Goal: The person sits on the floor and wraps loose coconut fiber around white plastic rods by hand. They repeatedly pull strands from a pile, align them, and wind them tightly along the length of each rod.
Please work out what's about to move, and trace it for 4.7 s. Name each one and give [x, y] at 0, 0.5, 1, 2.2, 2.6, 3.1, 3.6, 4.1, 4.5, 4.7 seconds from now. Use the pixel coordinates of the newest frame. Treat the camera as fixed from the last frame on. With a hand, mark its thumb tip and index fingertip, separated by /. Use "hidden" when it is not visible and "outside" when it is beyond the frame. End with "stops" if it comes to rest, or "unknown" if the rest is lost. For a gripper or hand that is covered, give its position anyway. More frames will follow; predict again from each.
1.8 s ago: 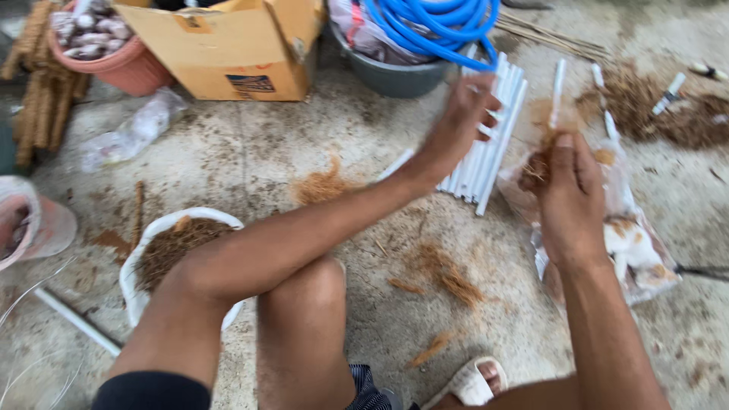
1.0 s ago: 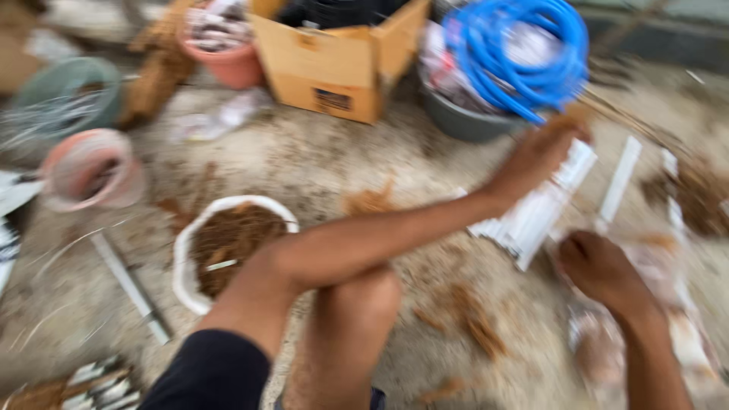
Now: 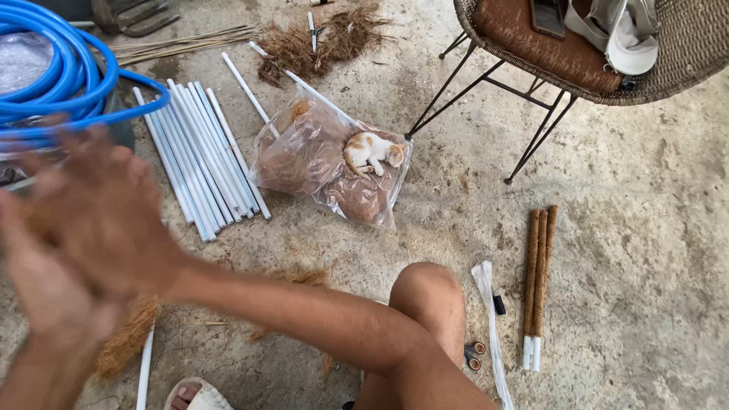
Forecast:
small rolled coconut fiber tuft: [41, 222] [77, 198] [94, 227] hidden [146, 154] [75, 167] [74, 168] [78, 163] [48, 168] [85, 172]
left hand: outside/[96, 144] [13, 205]/[131, 158] [79, 201]/[116, 184] [21, 184]/[102, 140] [143, 174]/[142, 147] [75, 170]/[90, 159] [65, 166]/[95, 171] [57, 157]/[89, 170] [60, 163]/[85, 156] [67, 164]/[106, 146]
right hand: [32, 196]/[25, 131] [43, 191]/[58, 136] [96, 170]/[100, 136] [81, 142]/[61, 89] [140, 96]/[108, 93] [77, 161]/[65, 138] [57, 161]/[69, 161] [87, 150]/[113, 175] [87, 152]/[109, 176] [72, 169]/[73, 181]

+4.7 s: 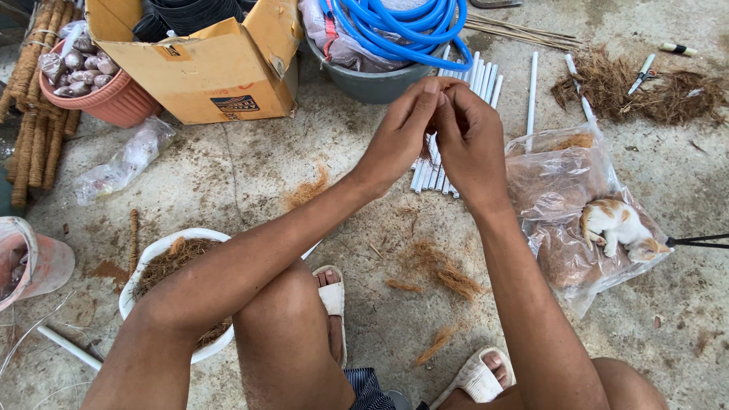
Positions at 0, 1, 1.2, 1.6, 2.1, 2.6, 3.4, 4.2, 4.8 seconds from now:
small rolled coconut fiber tuft: [436, 102] [449, 112] [452, 100] [449, 93] [451, 98] [473, 92] [435, 83] [455, 100] [423, 92]
left hand: [436, 91]/[458, 90] [445, 100]/[447, 118] [447, 95]/[455, 106] [446, 91]/[455, 102] [451, 98]/[450, 100] [459, 101]/[464, 97] [435, 70]/[449, 78] [453, 83]/[460, 97] [453, 90]/[448, 89]
right hand: [434, 97]/[424, 105] [456, 87]/[457, 95] [463, 88]/[461, 97] [467, 79]/[470, 85] [455, 79]/[461, 80] [485, 84]/[484, 94] [441, 107]/[449, 110] [464, 90]/[466, 89] [467, 88]/[467, 90]

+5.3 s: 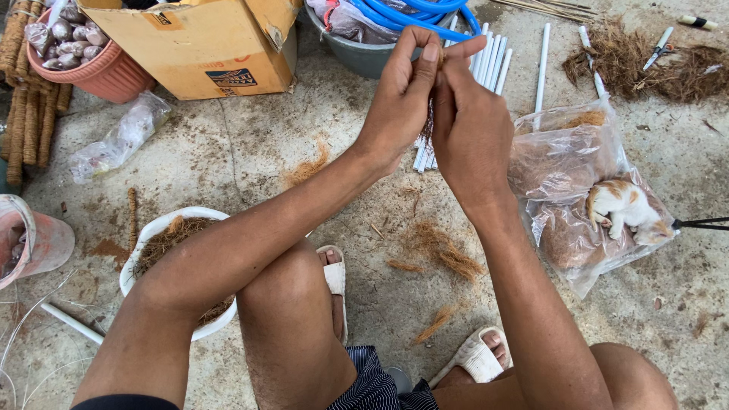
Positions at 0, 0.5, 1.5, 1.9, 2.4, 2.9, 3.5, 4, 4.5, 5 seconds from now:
small rolled coconut fiber tuft: [431, 112] [421, 84] [426, 69] [420, 64] [423, 64] [425, 84] [452, 90] [439, 110] [423, 95] [437, 105]
left hand: [433, 51]/[449, 59] [455, 63]/[452, 64] [459, 68]/[454, 67] [450, 60]/[445, 62] [451, 62]/[447, 61] [435, 47]/[441, 53] [445, 57]/[481, 48] [445, 55]/[461, 82] [428, 46]/[452, 38] [436, 72]/[480, 66]
right hand: [436, 86]/[431, 87] [460, 71]/[470, 71] [477, 78]/[476, 76] [491, 70]/[494, 67] [492, 72]/[476, 73] [446, 108]/[444, 117] [480, 53]/[463, 24] [472, 56]/[470, 61] [467, 67]/[462, 60] [487, 75]/[469, 20]

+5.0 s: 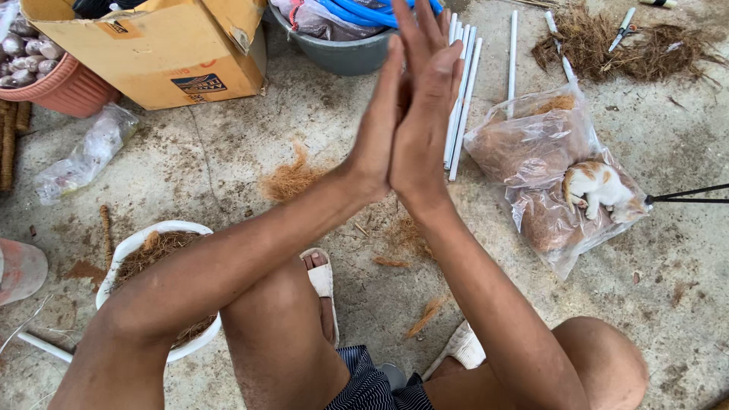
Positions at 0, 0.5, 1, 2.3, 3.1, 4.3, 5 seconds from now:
small rolled coconut fiber tuft: [404, 93] hidden hidden hidden [450, 45] [431, 170] [428, 201]
left hand: [398, 58]/[447, 51] [405, 62]/[447, 64] [391, 64]/[435, 62] [388, 42]/[419, 33] [437, 64]/[446, 53] unknown
right hand: [451, 60]/[431, 3] [469, 51]/[472, 2] [434, 48]/outside [425, 38]/outside [472, 35]/[456, 15] [449, 206]/[448, 215] [335, 183]/[338, 180]

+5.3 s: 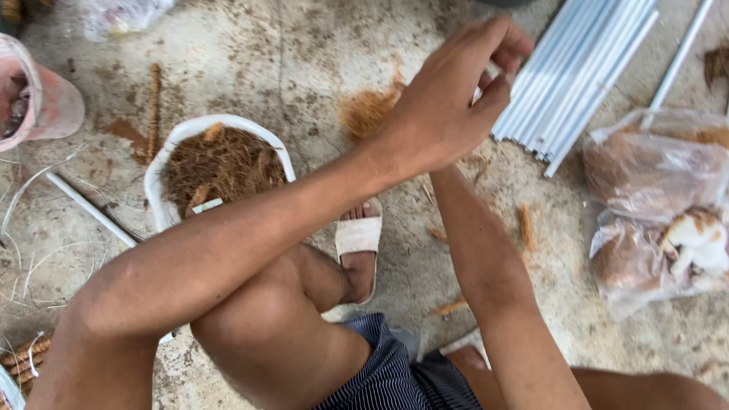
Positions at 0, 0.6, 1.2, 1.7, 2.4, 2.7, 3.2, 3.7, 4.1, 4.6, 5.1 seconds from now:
fluffy coconut fiber clump: [369, 112] [407, 79] [398, 137] [423, 228] stops
wispy coconut fiber tuft: hidden hidden [467, 79] [523, 83] [713, 175] [720, 189] outside outside outside outside outside
left hand: [506, 82]/[524, 54] [399, 104]/[388, 39] [377, 114]/[375, 105] [464, 125]/[482, 88] [420, 143]/[425, 126] [490, 164]/[513, 120] [677, 238]/[673, 224] [643, 216]/[649, 207] [659, 227]/[674, 221] [662, 226]/[657, 210] [649, 205]/[646, 199]
right hand: [398, 114]/[404, 108] [424, 87]/[408, 61] [530, 92]/[513, 40] [614, 130]/[602, 63] outside outside outside outside outside outside outside

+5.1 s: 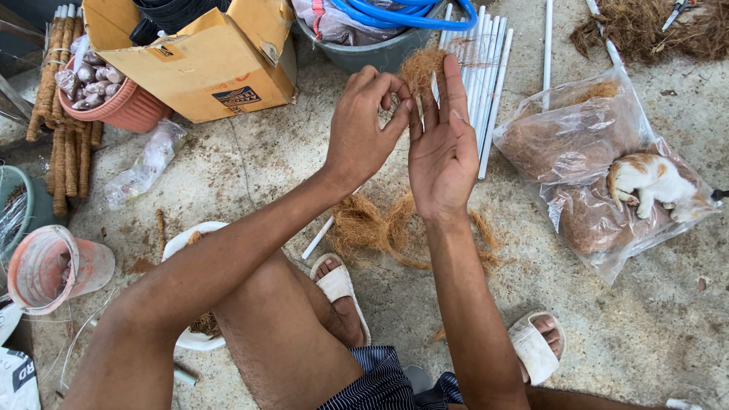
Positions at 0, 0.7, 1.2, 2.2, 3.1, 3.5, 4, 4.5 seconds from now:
wispy coconut fiber tuft: [423, 68] [436, 67] [436, 67] [416, 89] [382, 116] [399, 108] [407, 96] [406, 111]
left hand: [406, 105]/[400, 102] [420, 116]/[406, 102] [406, 107]/[396, 102] [317, 113]/[319, 95] [381, 131]/[380, 121] [374, 105]/[376, 115] [378, 100]/[381, 82] [390, 114]/[392, 97]
right hand: [455, 115]/[453, 62] [472, 112]/[469, 60] [472, 114]/[470, 60] [458, 102]/[441, 71] [389, 118]/[387, 108] [419, 111]/[416, 126] [435, 113]/[429, 117] [409, 131]/[409, 122]

